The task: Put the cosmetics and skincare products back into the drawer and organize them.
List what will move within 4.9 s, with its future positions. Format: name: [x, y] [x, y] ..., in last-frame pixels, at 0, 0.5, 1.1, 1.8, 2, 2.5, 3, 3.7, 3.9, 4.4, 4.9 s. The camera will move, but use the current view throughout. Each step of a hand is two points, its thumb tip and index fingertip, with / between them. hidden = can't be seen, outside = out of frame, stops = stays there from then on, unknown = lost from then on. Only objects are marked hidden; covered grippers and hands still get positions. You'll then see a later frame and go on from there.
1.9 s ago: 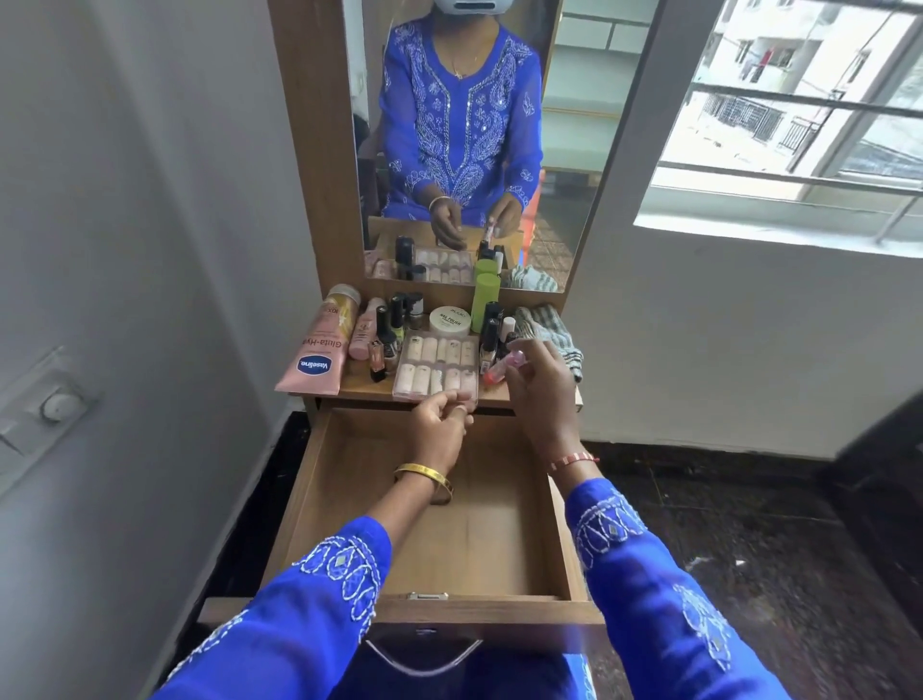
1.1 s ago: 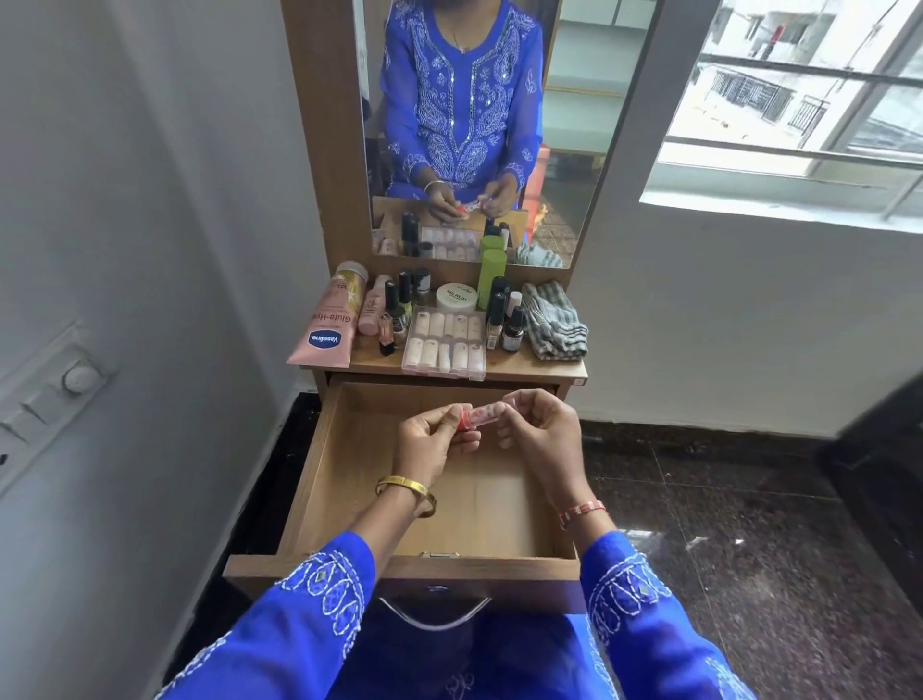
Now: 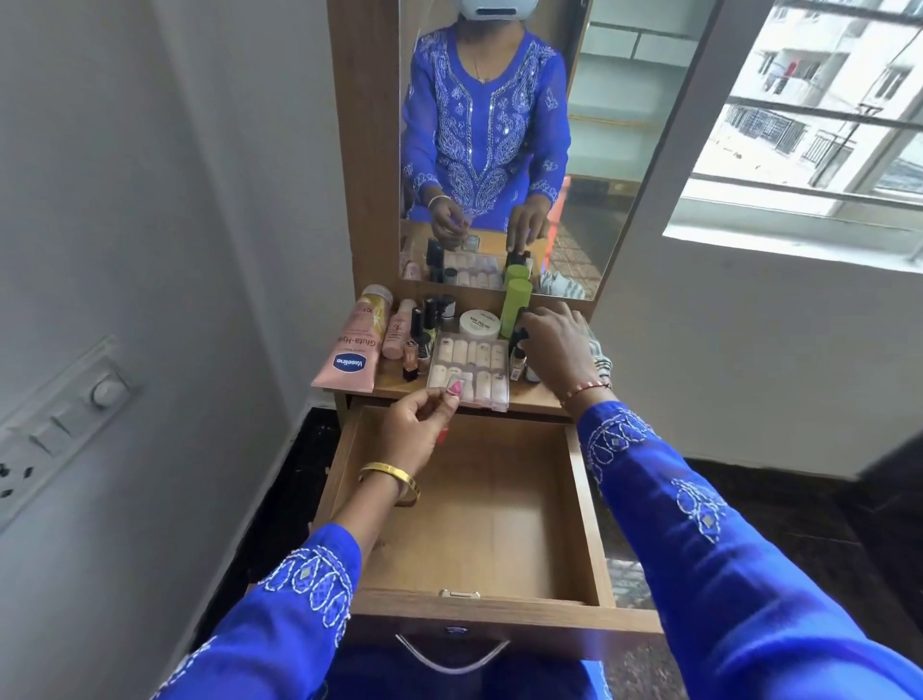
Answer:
pink lip balm with red base: [450, 400] [424, 416] [328, 433] [337, 428] [362, 431] [444, 448] [544, 446] [551, 442] hidden hidden hidden
cream nail polish with black cap: [518, 355] [502, 334] [391, 449] [366, 430] stops
left hand: [459, 389]/[459, 397] [423, 399]/[431, 400] [321, 424]/[332, 435] [334, 422]/[337, 422] [359, 428]/[359, 426] [424, 455]/[424, 430] [443, 467]/[454, 456] [435, 467]/[446, 460] [436, 466]/[450, 459] [398, 366]/[407, 353] [405, 358]/[407, 342]
right hand: [535, 334]/[524, 328] [518, 329]/[519, 314] [403, 440]/[393, 432] [382, 426]/[370, 404] [397, 427]/[393, 415] [454, 443]/[456, 435] [550, 437]/[551, 437] [556, 442]/[565, 440] [541, 432]/[550, 428] [441, 358]/[437, 329] [433, 358]/[422, 334]

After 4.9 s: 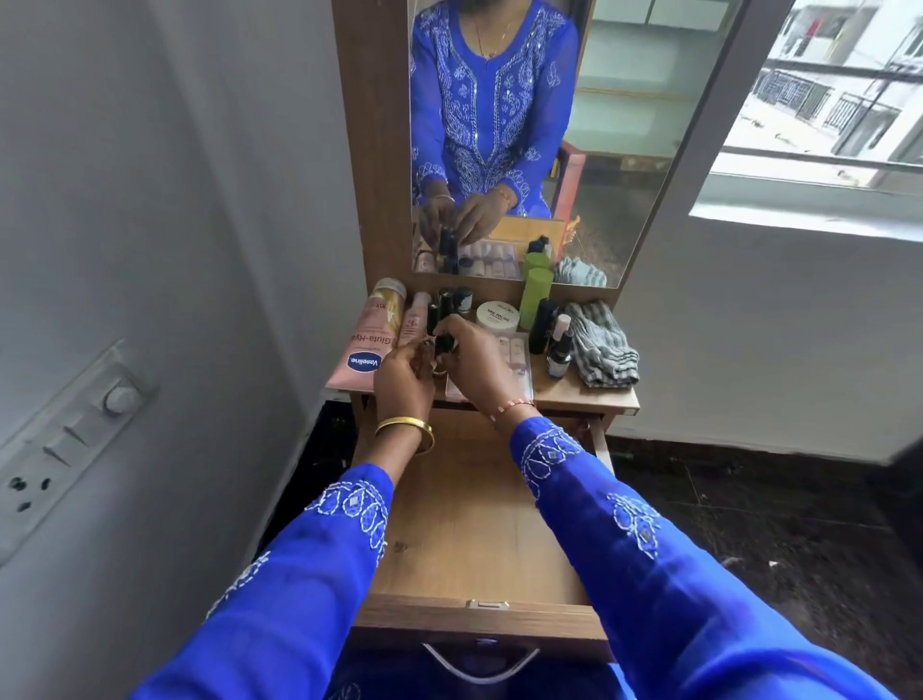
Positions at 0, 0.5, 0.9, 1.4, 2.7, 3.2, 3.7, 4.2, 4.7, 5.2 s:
copper lipstick with black base: [427, 358] [416, 397] [426, 485] [427, 493] [357, 452] [373, 447] [468, 454] [581, 451] [577, 453] hidden
mauve nail polish with black cap: [443, 351] [463, 385] [475, 472] [474, 485] [390, 450] [387, 454] stops
left hand: [423, 356]/[424, 339] [414, 381]/[414, 378] [417, 460]/[435, 467] [455, 477]/[444, 483] [348, 446]/[361, 434] [369, 444]/[371, 428] [462, 456]/[453, 426] [481, 481]/[488, 459] stops
right hand: [451, 355]/[440, 331] [472, 382]/[485, 363] [487, 470]/[487, 452] [479, 478]/[480, 465] [399, 462]/[391, 436] [401, 432]/[400, 424] [492, 456]/[484, 445] [588, 449]/[582, 444] [592, 451]/[587, 448] [561, 446]/[573, 448]

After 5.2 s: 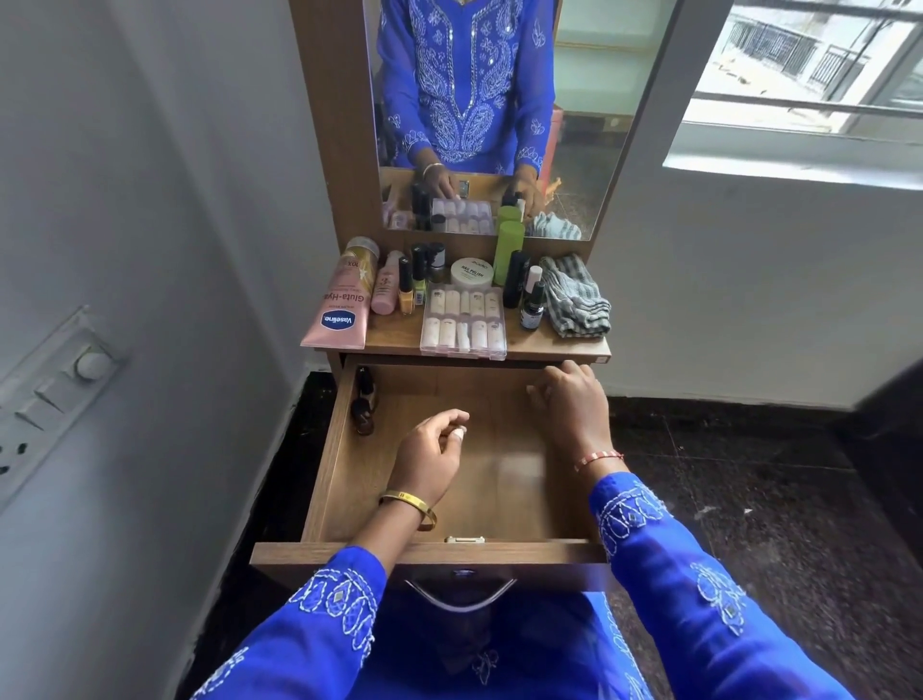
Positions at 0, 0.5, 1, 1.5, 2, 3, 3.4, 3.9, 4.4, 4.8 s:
orange nail polish with black cap: [405, 287] [405, 287] [405, 273] [407, 283] [399, 319] [348, 403] [351, 405] [355, 407] [392, 425] [419, 401]
green nail polish with black cap: [420, 277] [420, 277] [420, 268] [423, 268] [441, 303] [396, 395] [382, 391] stops
left hand: [453, 428]/[466, 415] [408, 314]/[415, 302] [400, 277]/[402, 249] [399, 281]/[404, 260] [394, 310]/[382, 288] [332, 401]/[324, 378] [334, 401]/[326, 378] [344, 403]/[336, 379] [375, 418]/[346, 360] [354, 406]/[346, 378]
right hand: [535, 394]/[546, 395] [453, 290]/[451, 286] [427, 257]/[416, 241] [442, 255]/[429, 239] [459, 299]/[454, 276] [404, 383]/[397, 378] [390, 382]/[380, 373] [395, 384]/[384, 366] [385, 409]/[378, 390] [427, 391]/[414, 380]

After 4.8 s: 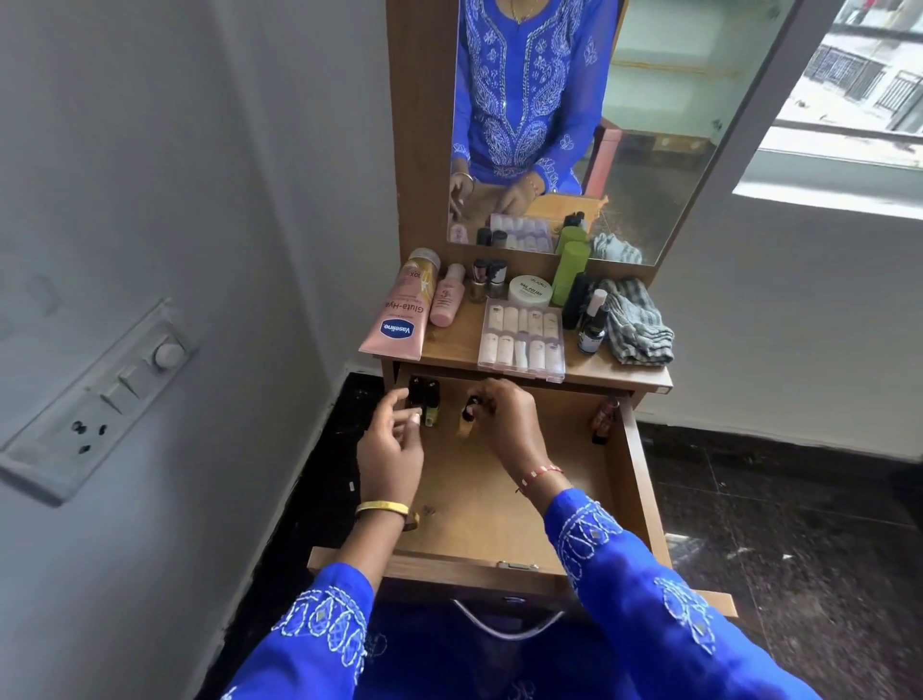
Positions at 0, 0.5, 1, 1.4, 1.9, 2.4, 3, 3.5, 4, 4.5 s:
orange nail polish with black cap: [469, 416] [446, 405] [445, 406] [448, 399] stops
silver nail polish with black cap: [496, 279] [496, 279] [496, 279] [496, 279] [496, 279] [495, 275] [519, 275] [514, 282] [509, 358] [472, 427]
bronze glitter nail polish with black cap: [477, 280] [477, 280] [477, 280] [477, 280] [477, 280] [478, 274] [479, 272] [481, 277] [447, 349] [399, 405]
left hand: [411, 418]/[405, 388] [389, 414]/[395, 396] [394, 415]/[403, 399] [423, 389]/[437, 377] [464, 284]/[475, 275] [468, 272]/[473, 250] [484, 272]/[485, 253] [482, 272]/[488, 246] [449, 344]/[436, 316] [398, 402]/[381, 370]
right hand: [482, 408]/[469, 396] [459, 393]/[446, 382] [463, 404]/[451, 384] [478, 391]/[464, 389] [510, 280]/[502, 264] [495, 277]/[492, 257] [532, 279]/[526, 265] [522, 282]/[524, 262] [515, 359]/[523, 335] [479, 430]/[475, 409]

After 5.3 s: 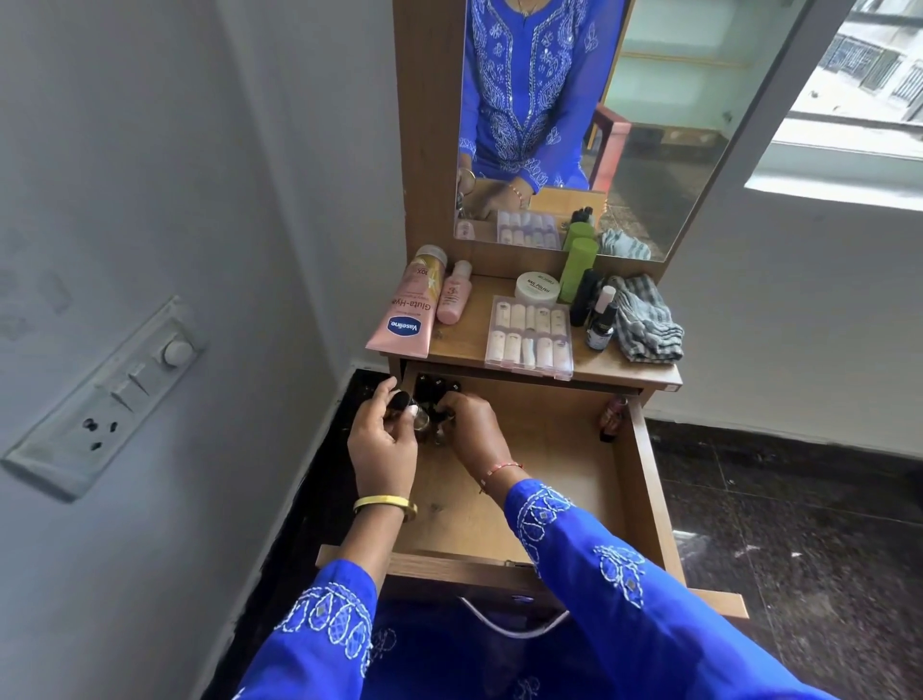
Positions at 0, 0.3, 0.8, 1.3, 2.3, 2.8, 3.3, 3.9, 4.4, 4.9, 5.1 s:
bronze glitter nail polish with black cap: [410, 411] [413, 412] [445, 428] [460, 432] [457, 427] [458, 427] hidden hidden hidden hidden hidden
clear box of press-on nails: [529, 336] [529, 336] [529, 336] [529, 336] [529, 336] [529, 336] [529, 336] [529, 336] [530, 344] [533, 368] [534, 410]
left hand: [408, 408]/[392, 379] [411, 410]/[397, 378] [442, 428]/[405, 365] [460, 439]/[422, 365] [396, 412]/[398, 393] [406, 413]/[411, 397] [465, 357]/[476, 342] [479, 335]/[488, 329] [490, 355]/[486, 350] [483, 386]/[469, 361] [483, 426]/[479, 401]
right hand: [450, 424]/[440, 409] [447, 424]/[442, 409] [448, 425]/[441, 408] [460, 430]/[463, 422] [462, 421]/[454, 406] [470, 420]/[466, 410] [521, 333]/[512, 331] [523, 335]/[527, 340] [549, 358]/[565, 352] [544, 403]/[580, 359] [538, 451]/[578, 401]

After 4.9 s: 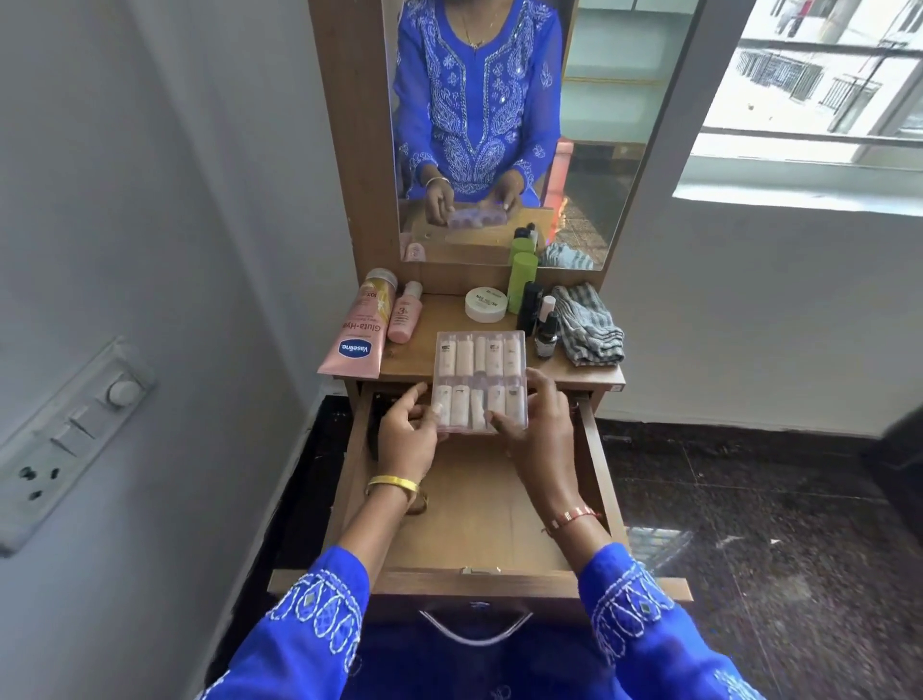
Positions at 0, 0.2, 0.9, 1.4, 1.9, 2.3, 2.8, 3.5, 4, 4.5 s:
clear box of press-on nails: [479, 381] [481, 422] [492, 464] [491, 460] [493, 460] [495, 461] stops
small black bottle with pale label: [547, 336] [547, 336] [547, 336] [547, 336] [547, 336] [547, 336] [547, 336] [547, 336] [539, 354] [503, 376]
left hand: [434, 403]/[420, 379] [434, 442]/[431, 417] [451, 482]/[464, 488] [452, 482]/[452, 464] [470, 490]/[468, 470] [478, 495]/[474, 473] [466, 474]/[464, 451] [488, 360]/[495, 344] [495, 368]/[500, 352] [511, 378]/[508, 362]
right hand: [491, 414]/[523, 369] [488, 461]/[523, 409] [497, 482]/[521, 451] [504, 480]/[526, 458] [507, 480]/[521, 468] [508, 482]/[522, 472] [511, 472]/[526, 445] [547, 328]/[550, 310] [552, 336]/[551, 324] [527, 315]/[531, 318]

